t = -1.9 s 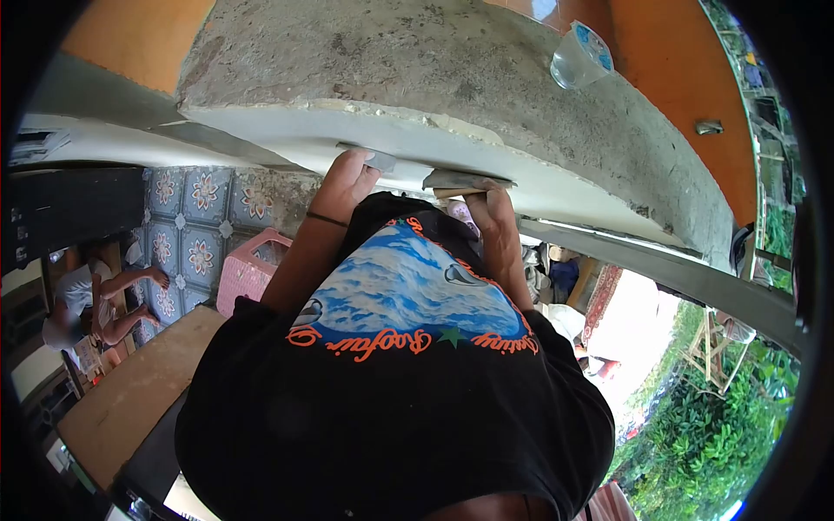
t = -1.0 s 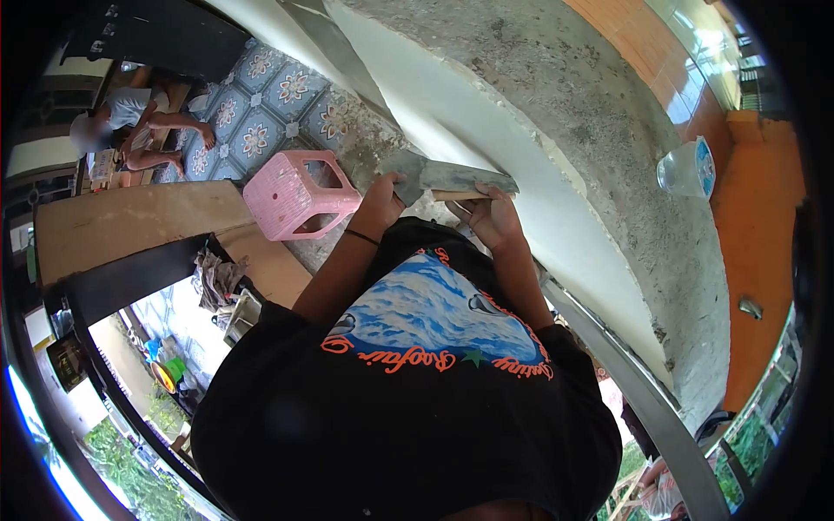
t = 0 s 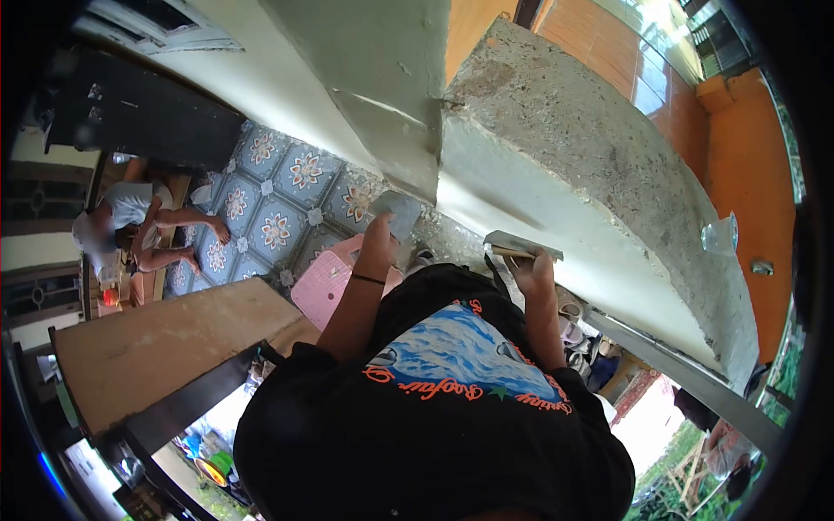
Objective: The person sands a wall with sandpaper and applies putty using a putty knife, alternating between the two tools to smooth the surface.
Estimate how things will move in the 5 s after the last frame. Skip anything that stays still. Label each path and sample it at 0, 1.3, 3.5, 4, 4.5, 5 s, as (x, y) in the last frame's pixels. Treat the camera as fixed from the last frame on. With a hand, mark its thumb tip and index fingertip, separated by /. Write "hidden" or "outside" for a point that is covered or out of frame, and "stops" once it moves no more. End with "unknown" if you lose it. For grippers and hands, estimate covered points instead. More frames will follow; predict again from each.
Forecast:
small light gray sandpaper piece with tan backing: (397, 212) (365, 147) hidden hidden hidden (180, 45)
large dark gray folded sandpaper sheet: (523, 246) (490, 198) hidden hidden hidden (187, 41)
left hand: (393, 215)/(395, 204) (352, 148)/(358, 156) unknown
right hand: (529, 245)/(522, 237) (485, 192)/(482, 187) unknown

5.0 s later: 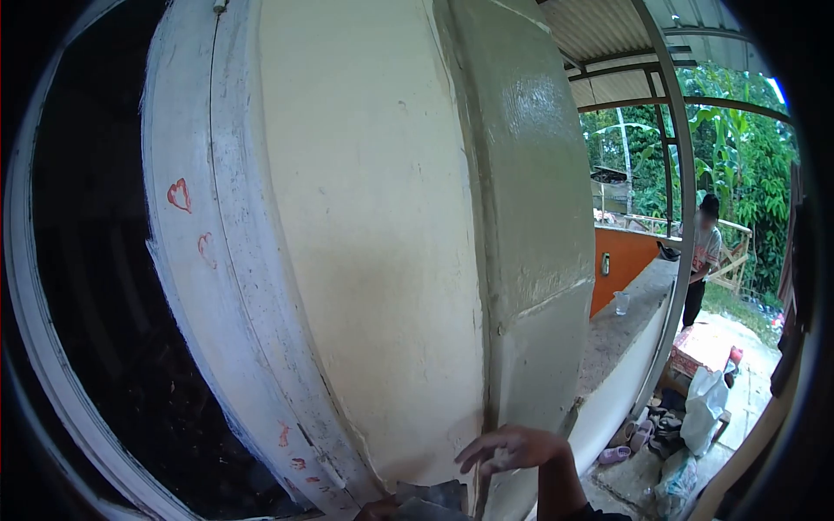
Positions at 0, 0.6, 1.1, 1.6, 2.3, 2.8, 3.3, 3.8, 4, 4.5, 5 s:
small light gray sandpaper piece with tan backing: (420, 509) (405, 505) (409, 505) (409, 505) (398, 512) outside outside (302, 509) (269, 520) (321, 478) (335, 481)
large dark gray folded sandpaper sheet: (440, 495) (428, 501) (430, 497) (430, 496) (423, 489) (425, 502) outside (457, 467) (467, 466) (430, 468) (397, 398)
left hand: (409, 520)/(415, 503) (392, 516)/(391, 501) (401, 518)/(399, 497) (400, 517)/(396, 495) (384, 515)/(386, 492) outside/(389, 502) outside outside/(279, 512) outside/(262, 520) (345, 490)/(316, 471) (356, 496)/(332, 470)
right hand: (480, 472)/(462, 460) (518, 97)/(532, 64) (488, 80)/(503, 46) (497, 73)/(512, 44) (447, 404)/(432, 351) outside/(436, 482) outside (482, 466)/(464, 452) (487, 469)/(475, 453) (404, 489)/(410, 462) (376, 414)/(394, 378)

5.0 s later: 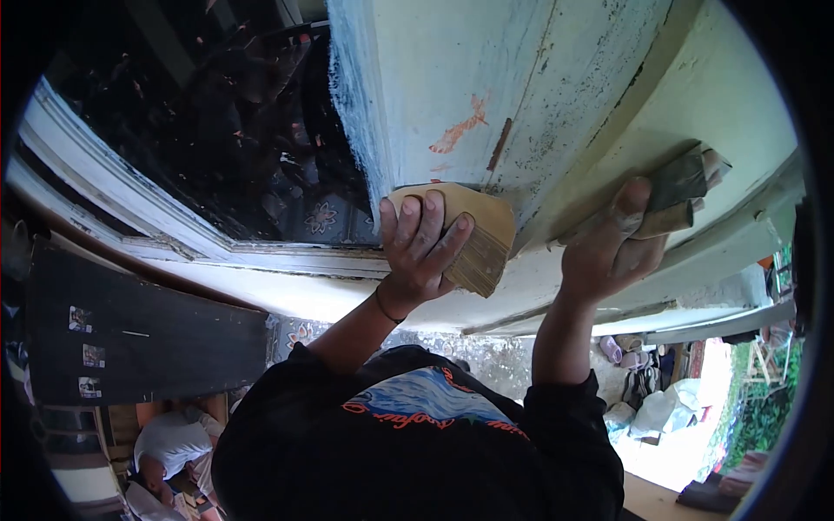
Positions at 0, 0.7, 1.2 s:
large dark gray folded sandpaper sheet: (671, 193) (674, 196) (695, 193)
left hand: (475, 272)/(465, 216) (464, 277)/(463, 224) (463, 282)/(469, 238)
right hand: (629, 190)/(673, 158) (612, 216)/(668, 161) (643, 194)/(687, 164)

